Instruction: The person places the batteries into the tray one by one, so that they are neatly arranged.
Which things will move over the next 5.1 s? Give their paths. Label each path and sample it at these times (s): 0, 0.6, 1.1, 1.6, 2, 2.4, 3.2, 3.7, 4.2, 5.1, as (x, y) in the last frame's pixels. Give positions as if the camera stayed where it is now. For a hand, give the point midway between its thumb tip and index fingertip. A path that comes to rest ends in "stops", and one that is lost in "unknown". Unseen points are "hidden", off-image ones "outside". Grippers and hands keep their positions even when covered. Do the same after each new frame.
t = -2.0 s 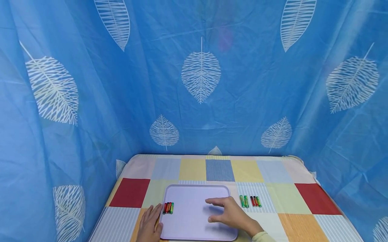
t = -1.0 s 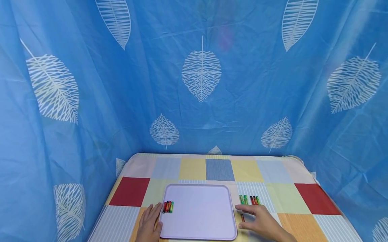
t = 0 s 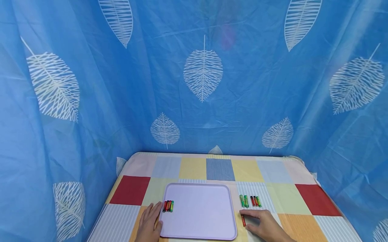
red battery: (244, 220) (243, 218) (233, 209) (218, 204) (206, 202) (193, 202) (178, 204) (174, 207) stops
right hand: (243, 223) (241, 220) (233, 210) (218, 206) (207, 203) (192, 203) (177, 205) (174, 205) (180, 204) (225, 196)

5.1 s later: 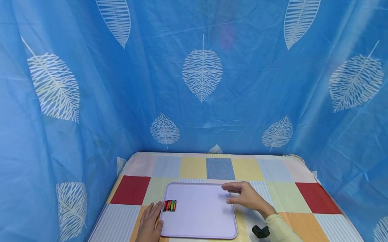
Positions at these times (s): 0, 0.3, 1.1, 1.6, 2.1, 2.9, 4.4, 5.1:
small green battery: (259, 199) (259, 199) (259, 199) (259, 199) (259, 199) (223, 199) (179, 205) (177, 206)
right hand: (226, 195) (241, 196) (260, 200) (258, 201) (259, 199) (223, 200) (177, 205) (180, 205)

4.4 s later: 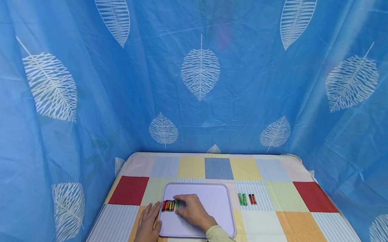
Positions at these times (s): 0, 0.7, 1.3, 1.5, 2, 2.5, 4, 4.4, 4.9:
red and black battery: (254, 199) (254, 199) (254, 199) (254, 199) (254, 199) (254, 199) (216, 198) (200, 199) (183, 204)
right hand: (175, 205) (179, 205) (201, 198) (212, 196) (236, 197) (252, 198) (215, 199) (199, 201) (182, 205)

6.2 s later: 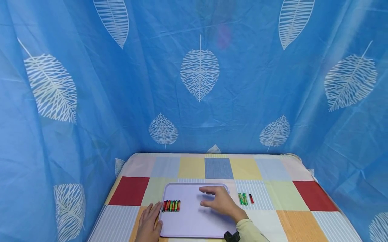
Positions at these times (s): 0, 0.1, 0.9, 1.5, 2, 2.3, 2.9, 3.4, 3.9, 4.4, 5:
red and black battery: (251, 198) (251, 198) (251, 198) (251, 198) (245, 195) (229, 198) (197, 202) (184, 204) (181, 205) stops
right hand: (201, 198) (207, 197) (243, 197) (249, 199) (244, 197) (228, 199) (196, 204) (181, 206) (178, 206) (189, 204) (214, 196)

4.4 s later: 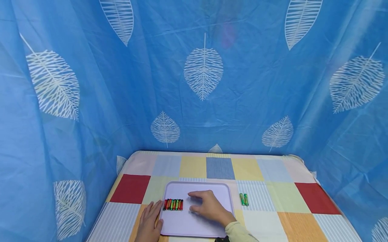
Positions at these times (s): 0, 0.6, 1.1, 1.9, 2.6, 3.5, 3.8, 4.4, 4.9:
large green battery: (246, 199) (246, 199) (246, 199) (245, 196) (212, 195) (186, 202) (185, 204) stops
right hand: (190, 203) (215, 196) (238, 196) (242, 196) (211, 196) (184, 205) (182, 206) (186, 203) (203, 197)

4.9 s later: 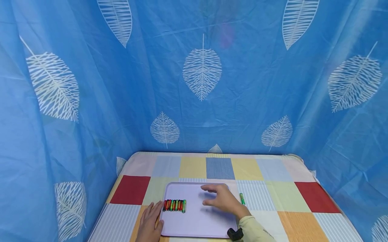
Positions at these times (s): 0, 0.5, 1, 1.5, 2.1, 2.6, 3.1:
large green battery: (242, 198) (242, 198) (242, 198) (242, 198) (235, 196) (213, 198) (191, 203)
right hand: (203, 197) (223, 194) (238, 195) (242, 199) (234, 197) (213, 199) (192, 204)

